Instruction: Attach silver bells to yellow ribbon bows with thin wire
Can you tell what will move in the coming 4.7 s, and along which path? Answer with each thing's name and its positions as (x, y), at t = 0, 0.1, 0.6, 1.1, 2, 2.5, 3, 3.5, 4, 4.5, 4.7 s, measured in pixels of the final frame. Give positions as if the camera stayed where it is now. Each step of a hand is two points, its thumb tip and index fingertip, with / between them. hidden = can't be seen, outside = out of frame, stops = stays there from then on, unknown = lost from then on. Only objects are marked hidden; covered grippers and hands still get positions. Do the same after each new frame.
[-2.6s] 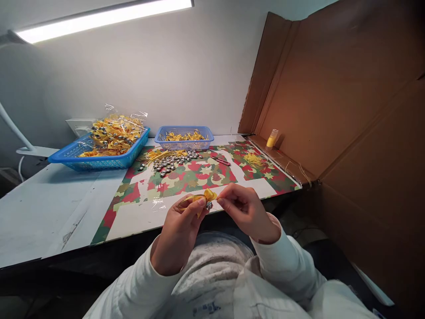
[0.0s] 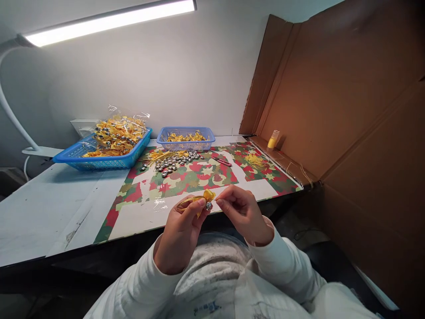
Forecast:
yellow ribbon bow with silver bell: (208, 198) (209, 197) (210, 200) (211, 199) (208, 198) (211, 198) (203, 189) (206, 183) (203, 184) (204, 180) (207, 185)
thin yellow wire strand: (216, 198) (217, 199) (217, 201) (216, 205) (218, 204) (215, 201) (215, 189) (215, 178) (305, 147) (227, 176) (237, 174)
left hand: (207, 198)/(204, 203) (208, 198)/(203, 203) (209, 201)/(204, 204) (210, 202)/(206, 205) (209, 199)/(204, 205) (211, 200)/(205, 205) (207, 191)/(204, 194) (207, 184)/(203, 188) (204, 184)/(200, 189) (206, 182)/(202, 182) (209, 189)/(205, 188)
right hand: (216, 201)/(219, 207) (217, 202)/(219, 207) (217, 205)/(220, 210) (216, 204)/(220, 209) (218, 201)/(218, 206) (214, 198)/(213, 206) (209, 188)/(203, 187) (223, 176)/(217, 179) (306, 144)/(292, 148) (231, 173)/(228, 169) (241, 168)/(238, 168)

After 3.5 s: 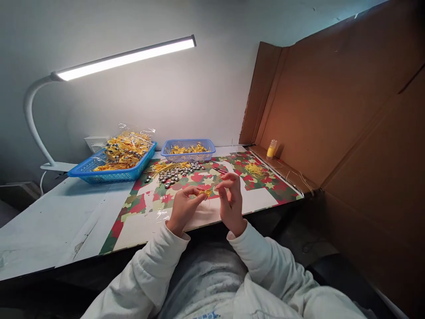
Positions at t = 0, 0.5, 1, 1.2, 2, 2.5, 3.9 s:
thin yellow wire strand: (214, 188) (291, 159) (226, 186) (235, 184) hidden hidden hidden
left hand: (208, 194)/(204, 198) (205, 194)/(201, 199) (206, 192)/(202, 193) (209, 199)/(205, 198) (210, 203)/(207, 201) (208, 201)/(208, 201) (212, 207)/(208, 201)
right hand: (221, 186)/(216, 189) (291, 156)/(281, 160) (230, 183)/(227, 179) (238, 178)/(236, 178) (213, 208)/(214, 212) stops

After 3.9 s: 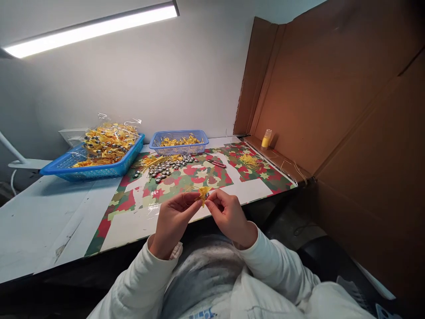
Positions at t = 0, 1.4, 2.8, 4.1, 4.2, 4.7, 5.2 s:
left hand: (205, 201)/(201, 195) (201, 197)/(198, 198) (199, 198)/(198, 203) (201, 202)/(200, 207) (201, 203)/(201, 207) (209, 203)/(207, 201) (208, 201)/(204, 199)

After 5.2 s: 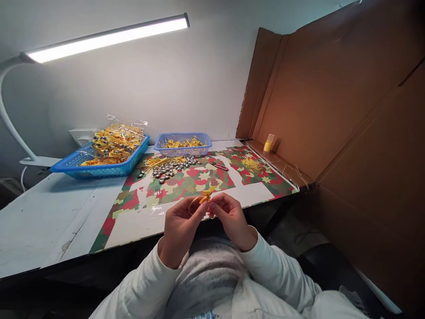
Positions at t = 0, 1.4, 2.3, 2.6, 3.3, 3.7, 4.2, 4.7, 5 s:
yellow ribbon bow with silver bell: (207, 195) (201, 161) (193, 167) (194, 167) (194, 167) (194, 167) (194, 167) (191, 172) (191, 172)
thin yellow wire strand: (211, 209) hidden hidden hidden hidden hidden hidden (231, 150) (230, 151)
left hand: (211, 202)/(208, 201) (200, 163)/(195, 169) (195, 167)/(190, 173) (196, 168)/(190, 174) (194, 170)/(186, 175) (196, 168)/(187, 175) (196, 168)/(188, 175) (190, 173)/(183, 177) (193, 173)/(186, 176)
right hand: (210, 204)/(210, 205) (201, 173)/(204, 158) (193, 172)/(195, 169) (194, 171)/(197, 172) (195, 166)/(196, 168) (195, 165)/(196, 167) (195, 164)/(196, 167) (240, 141)/(238, 145) (235, 142)/(234, 146)

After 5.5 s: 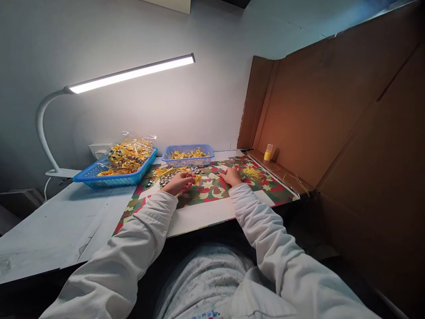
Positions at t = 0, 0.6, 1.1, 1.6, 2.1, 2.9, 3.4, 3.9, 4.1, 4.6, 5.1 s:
yellow ribbon bow with silver bell: (197, 179) (194, 172) (193, 172) (194, 171) (193, 170) (194, 169) (194, 169) (194, 170) (195, 170) stops
small red thread snips: (223, 174) (209, 167) (205, 172) (204, 171) (204, 171) (204, 172) (208, 171) (204, 173) (204, 172) (208, 175) (207, 176)
left hand: (198, 181)/(195, 178) (196, 174)/(197, 170) (197, 175)/(195, 169) (197, 175)/(194, 170) (197, 174)/(192, 170) (197, 173)/(191, 170) (198, 174)/(189, 172) stops
right hand: (218, 174)/(224, 174) (210, 167)/(208, 168) (203, 174)/(202, 170) (203, 175)/(203, 170) (203, 173)/(203, 169) (203, 174)/(203, 170) (204, 172)/(204, 169) (202, 174)/(202, 170) (202, 174)/(202, 170) (203, 175)/(205, 173) (202, 178)/(206, 177)

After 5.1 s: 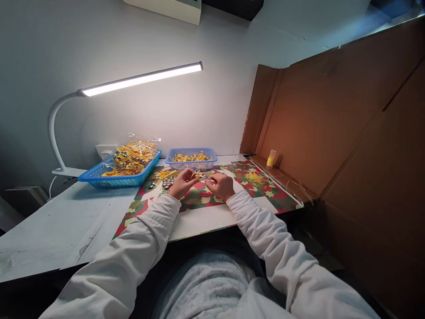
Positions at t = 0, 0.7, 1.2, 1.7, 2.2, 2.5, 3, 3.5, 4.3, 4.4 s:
yellow ribbon bow with silver bell: (198, 176) (199, 176) (199, 175) (200, 175) (200, 176) (198, 176) (199, 176) (191, 175) (199, 185) (200, 186)
small red thread snips: (211, 180) (208, 178) (207, 179) (208, 179) (208, 179) (217, 175) (221, 178) hidden hidden hidden
thin yellow wire strand: (219, 200) (219, 200) (219, 200) (219, 200) (219, 200) (219, 200) (218, 191) (217, 182) (209, 173) (207, 172)
left hand: (202, 180)/(193, 178) (201, 180)/(193, 178) (200, 180)/(193, 177) (199, 180)/(194, 177) (199, 180)/(194, 177) (198, 179)/(193, 176) (197, 179)/(198, 173) (188, 177)/(190, 172) (209, 184)/(209, 184) (203, 174)/(203, 182)
right hand: (205, 181)/(208, 181) (204, 181)/(207, 179) (205, 181)/(207, 180) (205, 181)/(207, 180) (205, 181)/(206, 181) (211, 173)/(213, 176) (218, 178)/(220, 179) (214, 167)/(216, 175) (208, 165)/(207, 171) (206, 166)/(205, 172)

